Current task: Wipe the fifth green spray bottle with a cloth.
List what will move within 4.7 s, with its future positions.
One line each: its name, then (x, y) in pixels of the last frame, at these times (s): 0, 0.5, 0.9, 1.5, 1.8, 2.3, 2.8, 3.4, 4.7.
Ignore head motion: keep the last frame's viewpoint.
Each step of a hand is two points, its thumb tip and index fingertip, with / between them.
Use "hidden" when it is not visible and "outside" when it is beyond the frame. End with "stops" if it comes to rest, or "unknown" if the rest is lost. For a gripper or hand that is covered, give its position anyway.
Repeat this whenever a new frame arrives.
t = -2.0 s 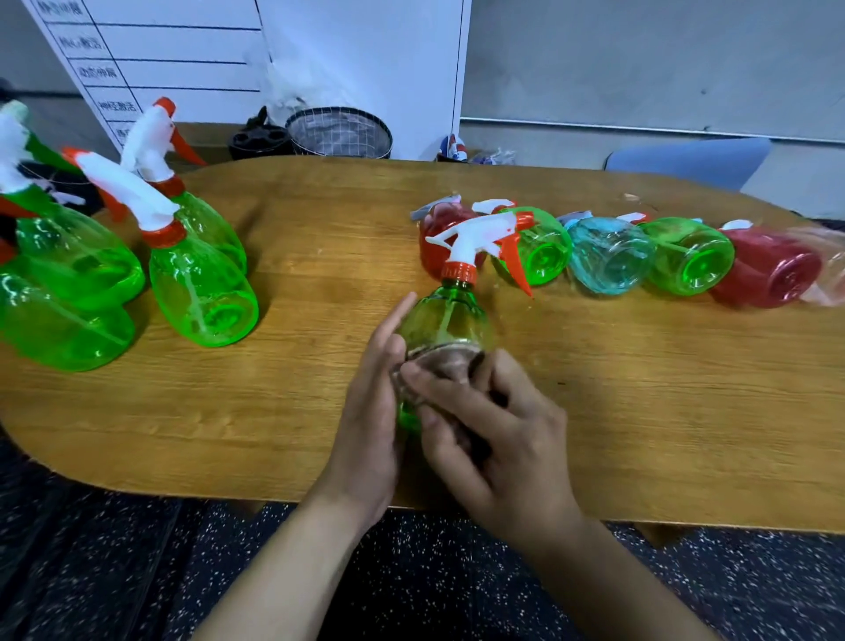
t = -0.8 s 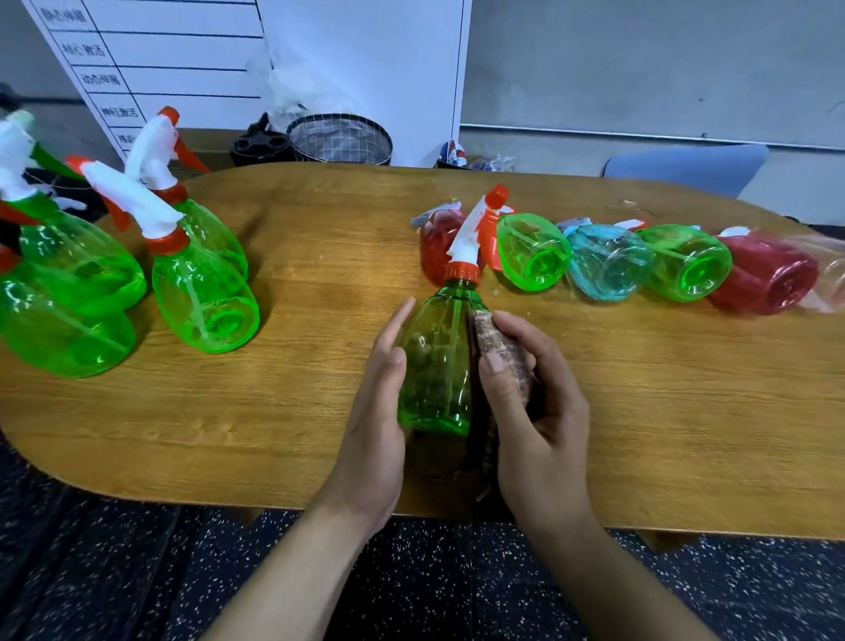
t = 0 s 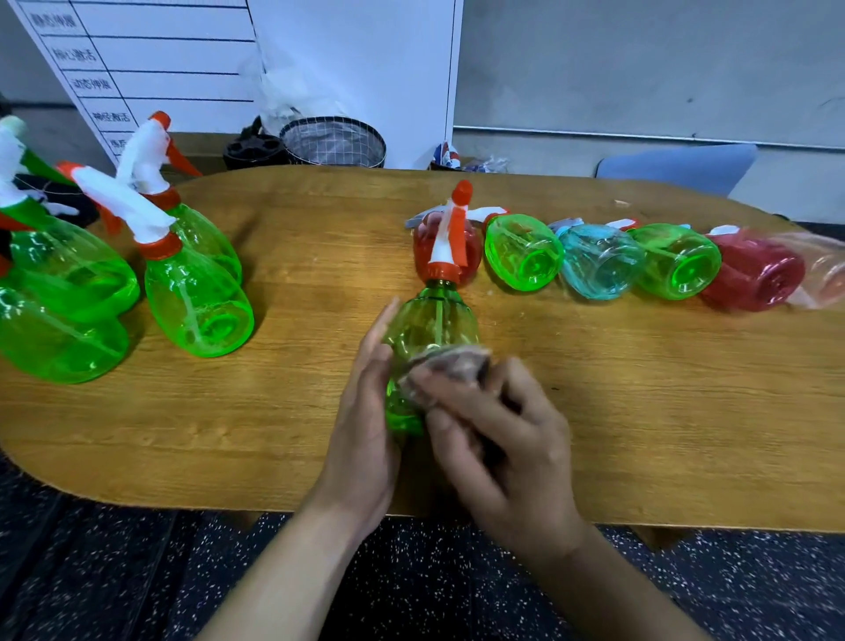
green spray bottle: (434, 333) (433, 344) (454, 363) (427, 342) (433, 345) (441, 347) (444, 338) (438, 334) (446, 346)
brown cloth: (449, 367) (427, 397) (490, 330) (485, 349) (490, 358) (492, 358) (457, 357) (457, 352) (500, 356)
left hand: (403, 342)/(412, 297) (399, 345)/(413, 296) (419, 357)/(438, 314) (397, 335)/(402, 300) (446, 370)/(411, 304) (410, 351)/(420, 300) (390, 344)/(427, 307) (375, 345)/(426, 316) (442, 376)/(421, 306)
right hand: (444, 407)/(431, 367) (422, 434)/(402, 399) (497, 345)/(484, 306) (494, 363)/(482, 332) (501, 354)/(487, 330) (510, 351)/(501, 322) (445, 396)/(431, 358) (440, 395)/(427, 352) (514, 354)/(501, 330)

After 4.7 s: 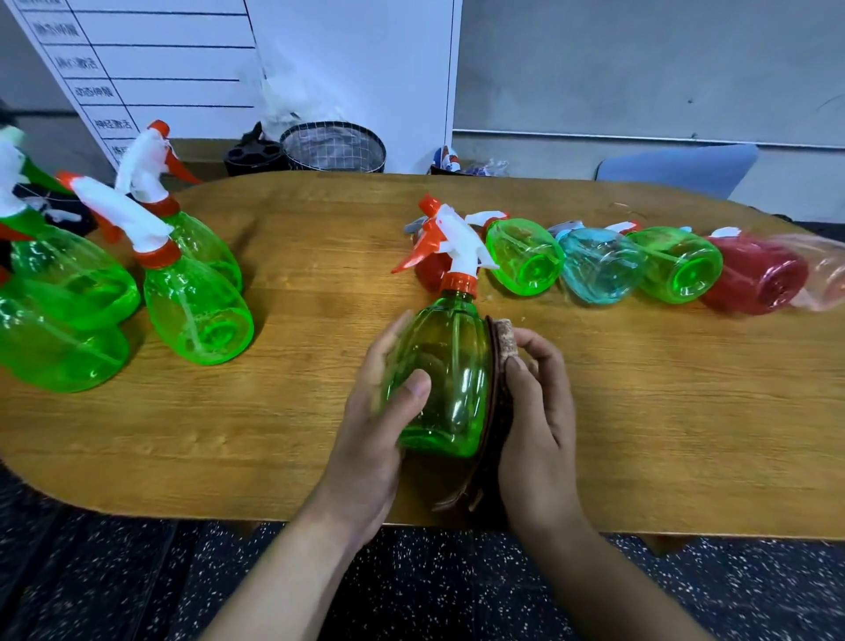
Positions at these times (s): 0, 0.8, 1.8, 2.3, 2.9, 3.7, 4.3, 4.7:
green spray bottle: (445, 354) (440, 342) (460, 360) (505, 385) (510, 390) (514, 401) (516, 389) (509, 383)
brown cloth: (500, 363) (443, 380) (552, 338) (591, 303) (607, 303) (542, 315) (604, 304) (589, 322)
left hand: (441, 385)/(420, 313) (403, 353)/(422, 304) (496, 437)/(441, 319) (527, 472)/(493, 340) (526, 476)/(497, 346) (535, 488)/(513, 351) (535, 483)/(509, 347) (530, 476)/(499, 341)
right hand: (514, 361)/(501, 337) (427, 421)/(418, 379) (538, 339)/(549, 308) (571, 297)/(584, 268) (584, 291)/(591, 261) (531, 308)/(542, 272) (579, 298)/(588, 268) (563, 318)/(566, 288)

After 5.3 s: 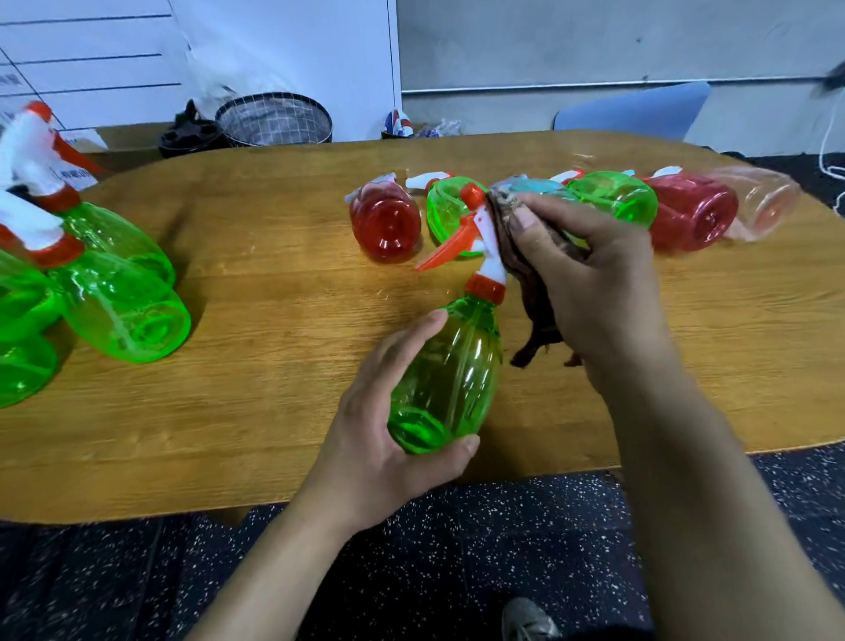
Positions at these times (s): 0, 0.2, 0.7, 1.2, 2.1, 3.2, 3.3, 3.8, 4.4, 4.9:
green spray bottle: (454, 354) (455, 352) (454, 353) (384, 312) (335, 298) (365, 310) (369, 310) (366, 316) (417, 336) (421, 338)
brown cloth: (526, 271) (562, 306) (510, 232) (462, 304) (403, 336) (419, 298) (426, 294) (418, 300) (491, 249) (489, 261)
left hand: (475, 447)/(445, 316) (470, 444)/(440, 315) (475, 441)/(442, 311) (420, 382)/(355, 286) (305, 331)/(315, 282) (380, 347)/(343, 283) (365, 336)/(334, 278) (422, 374)/(358, 294) (448, 407)/(395, 287) (454, 413)/(404, 291)
right hand: (518, 216)/(508, 194) (535, 261)/(526, 256) (501, 219)/(503, 188) (461, 277)/(456, 259) (404, 309)/(384, 300) (425, 294)/(418, 273) (431, 291)/(423, 272) (423, 293)/(417, 275) (480, 241)/(489, 216) (468, 250)/(475, 222)

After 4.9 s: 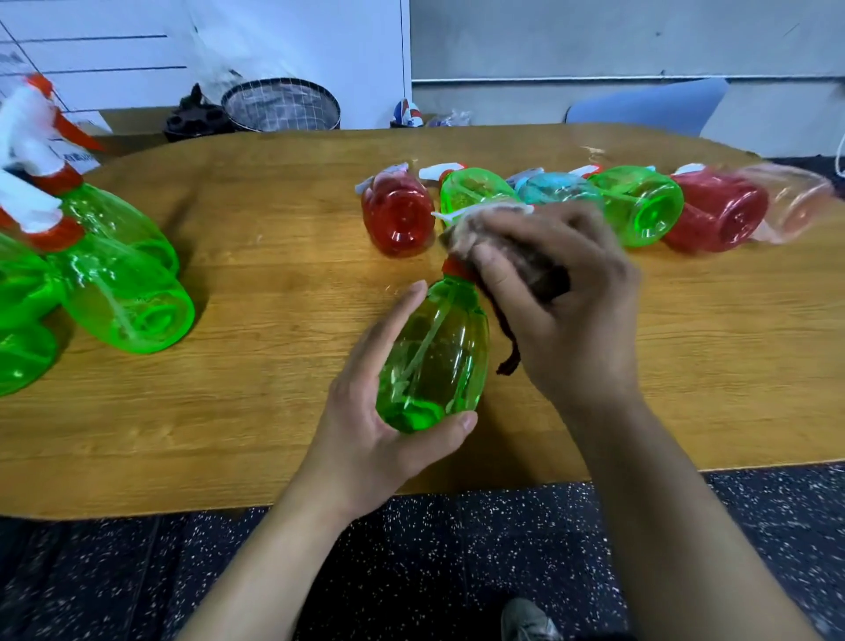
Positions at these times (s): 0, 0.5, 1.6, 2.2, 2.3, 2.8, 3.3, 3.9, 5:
green spray bottle: (438, 337) (441, 335) (442, 333) (440, 334) (445, 339) (374, 306) (348, 324) (315, 339) (297, 283)
brown cloth: (512, 258) (523, 254) (551, 247) (580, 240) (572, 249) (466, 299) (412, 320) (337, 291) (326, 331)
left hand: (471, 417)/(421, 286) (475, 421)/(426, 287) (473, 420)/(422, 288) (471, 421)/(426, 290) (472, 423)/(432, 292) (409, 335)/(349, 262) (407, 394)/(319, 254) (351, 342)/(296, 252) (320, 335)/(259, 232)
right hand: (491, 246)/(499, 216) (494, 244)/(502, 214) (534, 234)/(546, 209) (568, 214)/(576, 202) (557, 224)/(567, 215) (441, 290)/(440, 270) (395, 266)/(384, 263) (315, 294)/(321, 262) (315, 333)/(311, 309)

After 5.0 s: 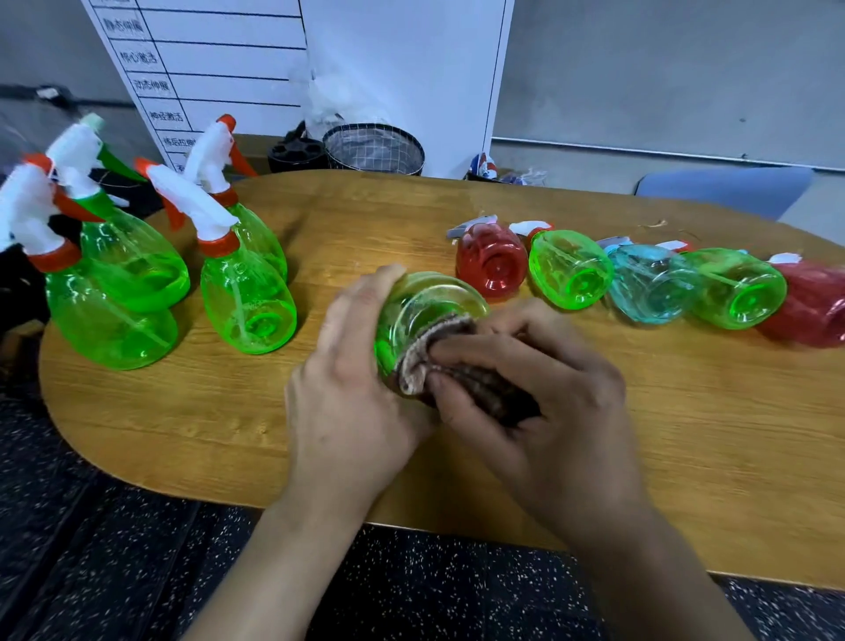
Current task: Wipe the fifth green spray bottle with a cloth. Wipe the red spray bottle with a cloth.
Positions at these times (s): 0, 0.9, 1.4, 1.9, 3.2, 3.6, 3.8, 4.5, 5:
green spray bottle: (422, 317) (424, 339) (406, 321) (338, 343) (242, 304) stops
brown cloth: (456, 367) (508, 340) (474, 385) (401, 381) (335, 367) (479, 344) (537, 335) (590, 345) (561, 393)
red spray bottle with pink trigger: (490, 259) (490, 259) (490, 259) (490, 259) (490, 259) (490, 259) (490, 259) (485, 264) (519, 366)
left hand: (443, 369)/(399, 269) (465, 383)/(406, 271) (409, 355)/(415, 298) (373, 418)/(300, 296) (259, 335)/(173, 277) (414, 324)/(368, 278) (487, 311)/(436, 267) (509, 302)/(481, 233) (563, 411)/(485, 330)
right hand: (446, 368)/(444, 345) (489, 334)/(493, 318) (470, 335)/(461, 337) (399, 338)/(392, 340) (332, 328)/(330, 325) (481, 303)/(477, 302) (544, 301)/(541, 301) (603, 323)/(594, 324) (577, 383)/(570, 372)

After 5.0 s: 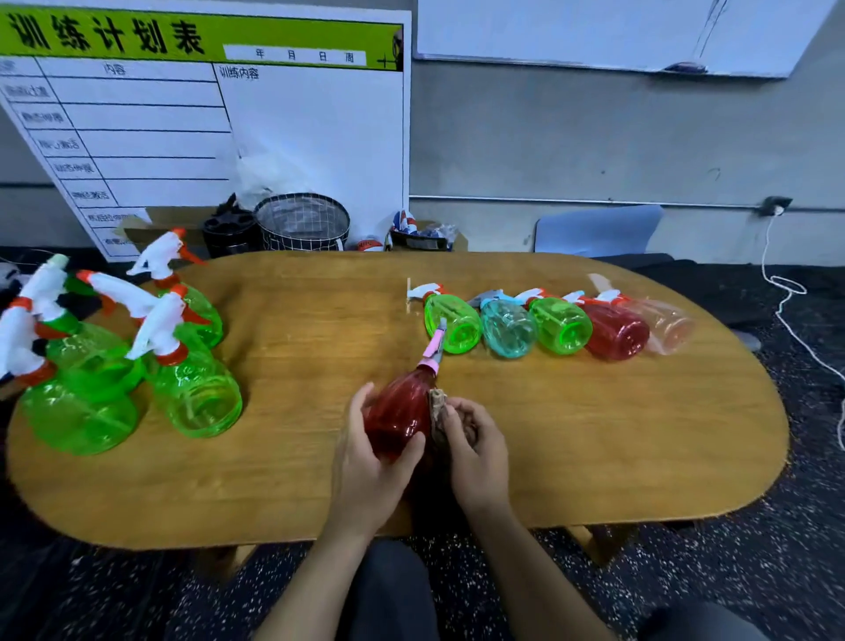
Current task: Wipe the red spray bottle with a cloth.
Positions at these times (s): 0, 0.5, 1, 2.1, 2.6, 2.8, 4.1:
brown cloth: (440, 420) (438, 437) (430, 436) (438, 415) (356, 412) (357, 416) (364, 442)
red spray bottle with pink trigger: (401, 407) (401, 408) (390, 406) (384, 413) (369, 389) (372, 388) (368, 403)
left hand: (428, 434)/(379, 384) (406, 448)/(364, 385) (406, 448)/(364, 389) (419, 460)/(362, 382) (404, 476)/(349, 386) (403, 481)/(349, 386) (319, 413)/(357, 381)
right hand: (449, 411)/(444, 404) (448, 413)/(438, 403) (437, 416)/(424, 396) (440, 401)/(434, 378) (354, 433)/(342, 413) (355, 452)/(337, 440) (356, 474)/(339, 451)

